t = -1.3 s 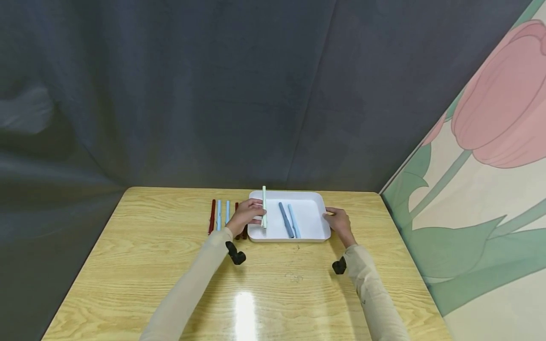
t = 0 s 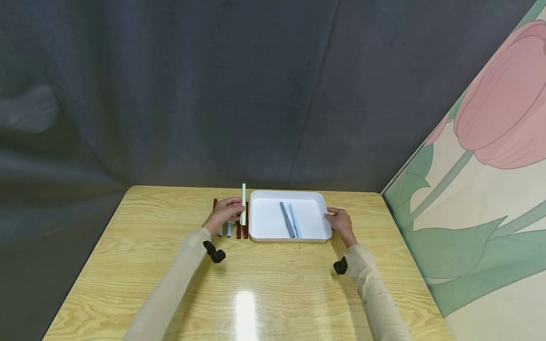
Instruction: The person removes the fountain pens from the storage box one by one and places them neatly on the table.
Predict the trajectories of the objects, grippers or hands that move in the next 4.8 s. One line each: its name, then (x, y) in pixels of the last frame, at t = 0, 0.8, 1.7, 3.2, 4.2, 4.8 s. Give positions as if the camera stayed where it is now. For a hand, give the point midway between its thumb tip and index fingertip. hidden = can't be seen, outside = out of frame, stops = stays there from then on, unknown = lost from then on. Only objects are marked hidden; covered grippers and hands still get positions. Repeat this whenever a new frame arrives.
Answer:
pale green fountain pen: (244, 205) (223, 205) (206, 211) (204, 215) stops
left hand: (249, 203) (230, 203) (214, 210) (210, 218) (210, 216) (209, 211)

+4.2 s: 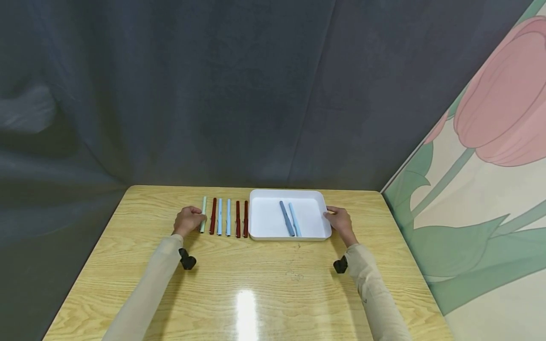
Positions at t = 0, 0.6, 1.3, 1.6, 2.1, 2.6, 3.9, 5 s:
left hand: (209, 216) (208, 210) (218, 202) (225, 201) (235, 200) (249, 202) (268, 206) (292, 223)

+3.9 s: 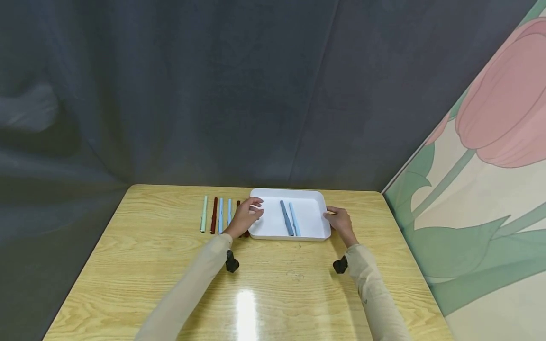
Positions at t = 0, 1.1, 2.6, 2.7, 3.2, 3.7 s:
slate blue fountain pen: (287, 218) (287, 218) (272, 215) (272, 215) (272, 210) hidden
left hand: (269, 206) (293, 223) (278, 219) (279, 219) (279, 213) unknown

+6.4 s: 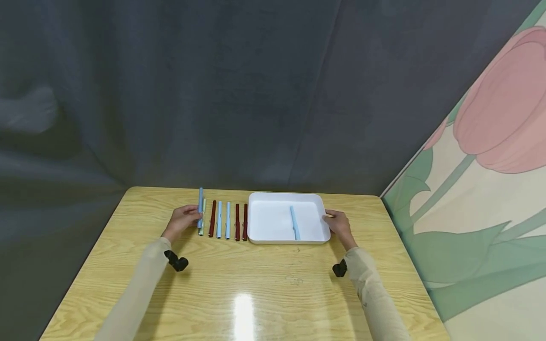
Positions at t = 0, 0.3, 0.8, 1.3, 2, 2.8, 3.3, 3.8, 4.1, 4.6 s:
slate blue fountain pen: (200, 208) (195, 210) (193, 216) stops
left hand: (207, 211) (202, 213) (199, 219) (198, 223) (197, 223) (197, 220) (203, 206) (219, 204) (228, 202) (243, 202)

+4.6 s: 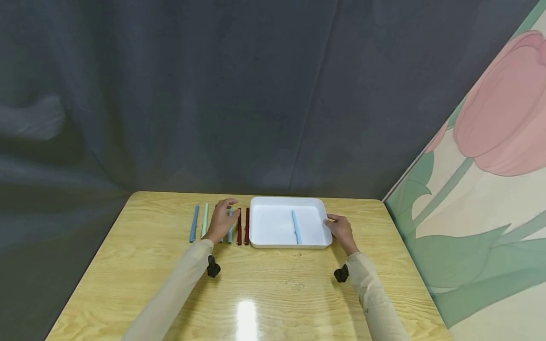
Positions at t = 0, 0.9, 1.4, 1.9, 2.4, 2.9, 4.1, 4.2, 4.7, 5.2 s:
light blue fountain pen: (296, 227) (296, 227) (296, 227) (296, 227) (296, 227) (287, 223) (273, 223) (272, 222) (267, 218) (264, 214)
left hand: (245, 206) (269, 211) (282, 217) (296, 226) (303, 229) (290, 235) (280, 224) (279, 223) (274, 219) (270, 216)

